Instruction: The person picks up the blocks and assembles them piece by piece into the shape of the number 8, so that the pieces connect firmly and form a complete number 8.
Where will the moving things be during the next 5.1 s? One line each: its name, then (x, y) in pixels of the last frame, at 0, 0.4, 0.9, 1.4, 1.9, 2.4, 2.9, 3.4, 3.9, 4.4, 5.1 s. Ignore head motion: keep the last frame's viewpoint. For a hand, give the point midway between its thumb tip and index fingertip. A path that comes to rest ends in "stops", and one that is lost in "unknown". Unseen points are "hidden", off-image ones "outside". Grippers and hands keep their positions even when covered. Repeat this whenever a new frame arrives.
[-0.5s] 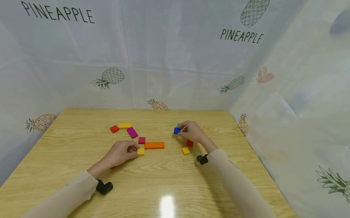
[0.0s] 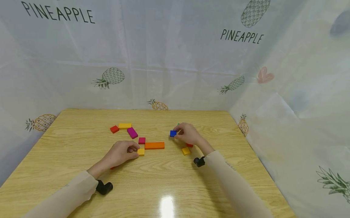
blue square block: (173, 134) (170, 136) (167, 138) stops
right hand: (174, 136) (171, 137) (168, 140) (168, 141) (168, 141) (168, 141) (167, 141) (168, 141) (168, 140) (171, 137) (188, 142)

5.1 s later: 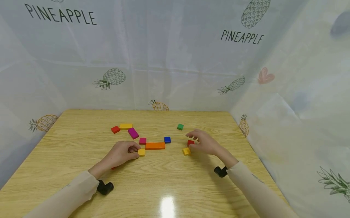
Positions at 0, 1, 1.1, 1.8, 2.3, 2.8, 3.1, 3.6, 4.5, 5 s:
red square block: (191, 143) (191, 143) (191, 143) (190, 143) (190, 143) (189, 142) (184, 144) (178, 148) (170, 150) (169, 151)
right hand: (189, 143) (194, 147) (194, 147) (193, 146) (193, 146) (191, 145) (187, 147) (180, 150) (172, 153) (171, 154)

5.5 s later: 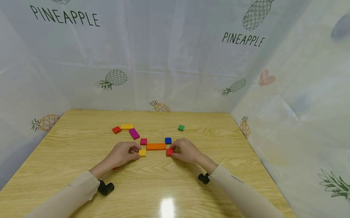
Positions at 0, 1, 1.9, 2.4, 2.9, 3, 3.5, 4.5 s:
right hand: (171, 155) (171, 155) (170, 155) (170, 155) (170, 155) (170, 155) (172, 151) (184, 127)

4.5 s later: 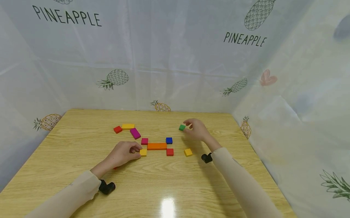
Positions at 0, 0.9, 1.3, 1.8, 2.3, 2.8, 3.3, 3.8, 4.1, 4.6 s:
green square block: (182, 127) (182, 127) (182, 127) (182, 127) (182, 128) (181, 127) (180, 128) (172, 130) (168, 130) (167, 131)
right hand: (185, 127) (184, 128) (184, 127) (183, 128) (182, 128) (183, 129) (181, 129) (173, 130) (169, 130) (168, 131)

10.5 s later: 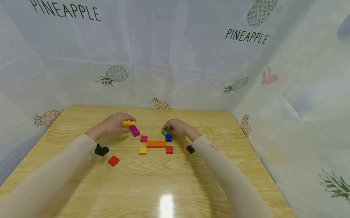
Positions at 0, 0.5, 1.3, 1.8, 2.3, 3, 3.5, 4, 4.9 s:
magenta rectangular block: (135, 131) (135, 131) (134, 131) (135, 131) (135, 131) (141, 125) (147, 127) (151, 128) (155, 129)
left hand: (132, 127) (131, 129) (132, 131) (132, 131) (132, 131) (137, 127) (144, 129) (149, 129) (153, 131)

